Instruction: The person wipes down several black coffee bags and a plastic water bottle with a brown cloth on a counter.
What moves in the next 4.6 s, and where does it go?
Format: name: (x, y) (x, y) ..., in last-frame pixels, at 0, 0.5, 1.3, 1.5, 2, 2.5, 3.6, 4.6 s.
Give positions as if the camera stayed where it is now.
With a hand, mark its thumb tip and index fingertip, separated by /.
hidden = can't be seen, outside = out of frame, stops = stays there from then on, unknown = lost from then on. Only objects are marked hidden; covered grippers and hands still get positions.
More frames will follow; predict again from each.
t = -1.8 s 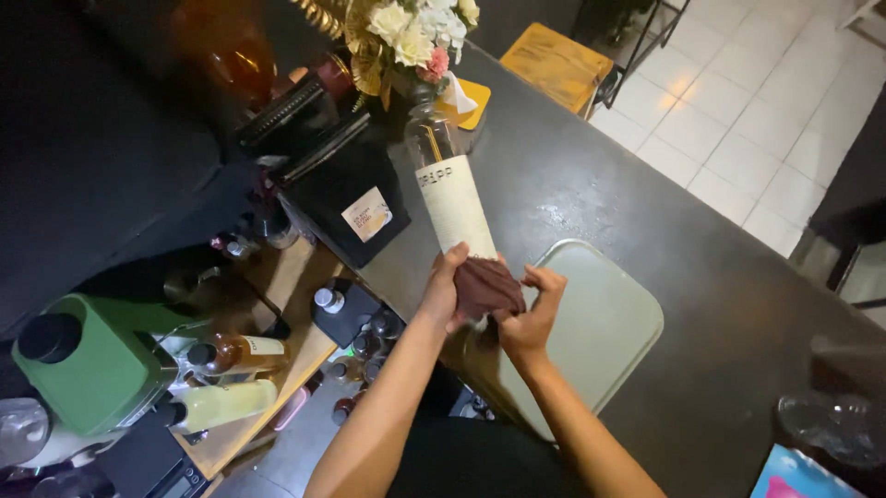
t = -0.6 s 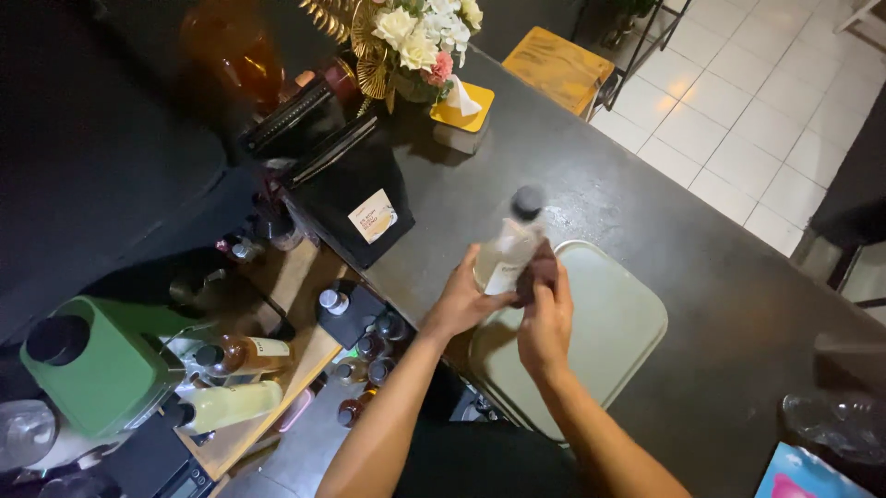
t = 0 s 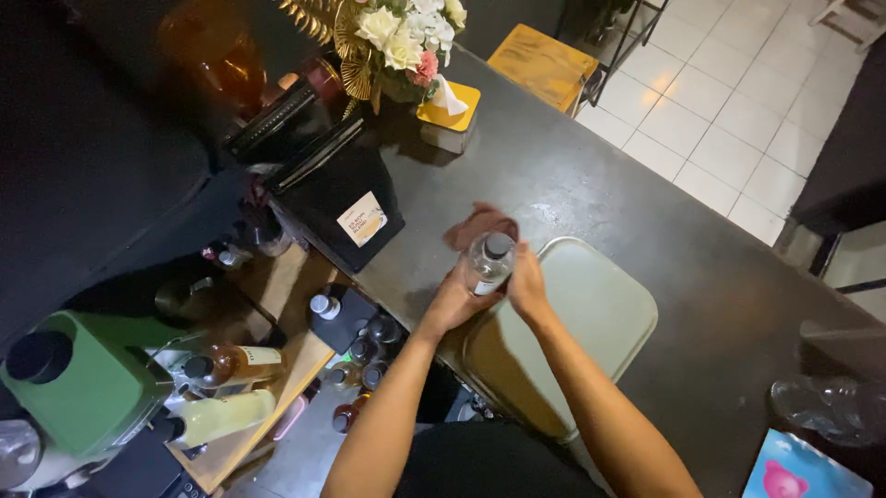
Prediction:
clear plastic bottle with white label and black cap: (489, 266) (488, 261) (481, 253) (480, 249) (486, 250) (487, 249) (467, 237) (446, 213)
brown cloth: (480, 227) (566, 224) (498, 274) (483, 273) (461, 262) (458, 260) (496, 256) (469, 275)
left hand: (502, 291)/(486, 250) (503, 287)/(482, 255) (497, 277)/(485, 256) (498, 271)/(491, 257) (491, 273)/(487, 257) (493, 269)/(492, 254) (472, 269)/(457, 244) (454, 255)/(451, 241)
right hand: (517, 246)/(502, 232) (567, 234)/(573, 206) (516, 265)/(507, 221) (484, 267)/(511, 206) (457, 264)/(489, 229) (457, 257)/(493, 216) (462, 276)/(475, 249) (461, 290)/(475, 246)

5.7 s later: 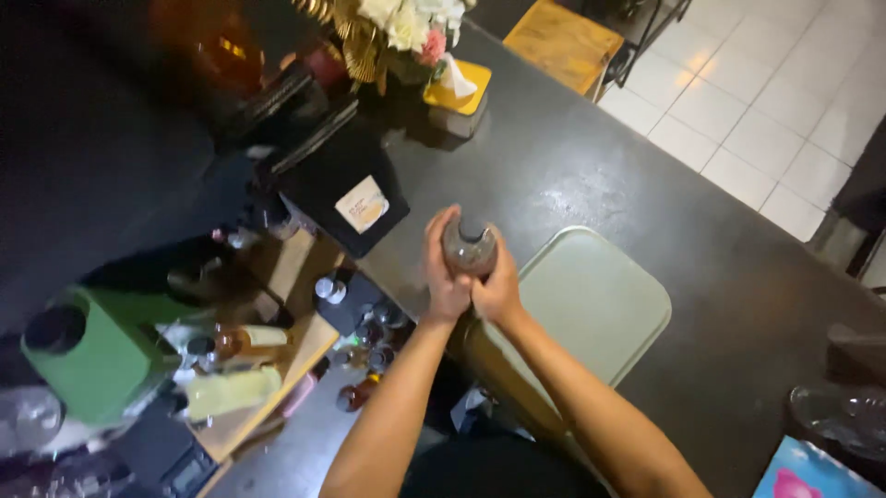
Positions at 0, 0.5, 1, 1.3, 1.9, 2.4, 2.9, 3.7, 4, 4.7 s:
clear plastic bottle with white label and black cap: (469, 249) (478, 261) (481, 258) (484, 274) (472, 218) (462, 224) (466, 242) (463, 243) (455, 248) (454, 241)
brown cloth: (469, 271) (485, 263) (479, 274) (483, 299) (479, 309) (471, 312) (474, 328) (467, 336) (460, 341) (463, 331)
left hand: (467, 276)/(452, 214) (462, 231)/(492, 219) (472, 246)/(475, 229) (466, 277)/(470, 261) (477, 268)/(479, 248) (452, 250)/(475, 252) (456, 255)/(477, 264) (456, 258)/(475, 272) (451, 263)/(470, 275) (448, 257)/(468, 266)
right hand: (462, 268)/(483, 226) (487, 247)/(475, 226) (505, 268)/(485, 231) (511, 292)/(485, 265) (482, 276)/(499, 246) (499, 309)/(499, 260) (500, 320)/(496, 265) (495, 321)/(496, 268) (483, 319)/(488, 271) (492, 320)/(489, 267)

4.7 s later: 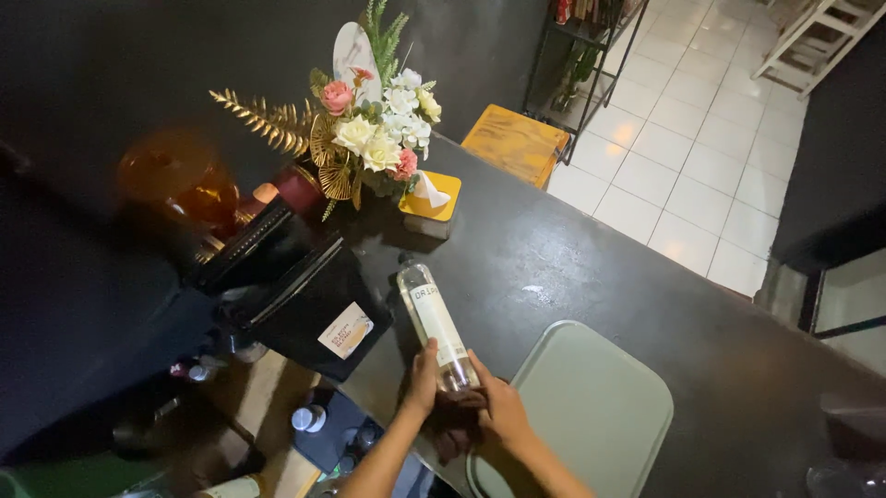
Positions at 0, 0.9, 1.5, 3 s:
clear plastic bottle with white label and black cap: (435, 326) (473, 352) (469, 294) (362, 241)
brown cloth: (454, 422) (470, 423) (475, 407) (488, 407)
left hand: (430, 343)/(450, 349) (489, 369)/(459, 332) (481, 361)/(455, 344) (481, 372)/(468, 369)
right hand: (482, 406)/(473, 351) (477, 390)/(491, 342) (462, 330)/(477, 302) (381, 280)/(385, 234)

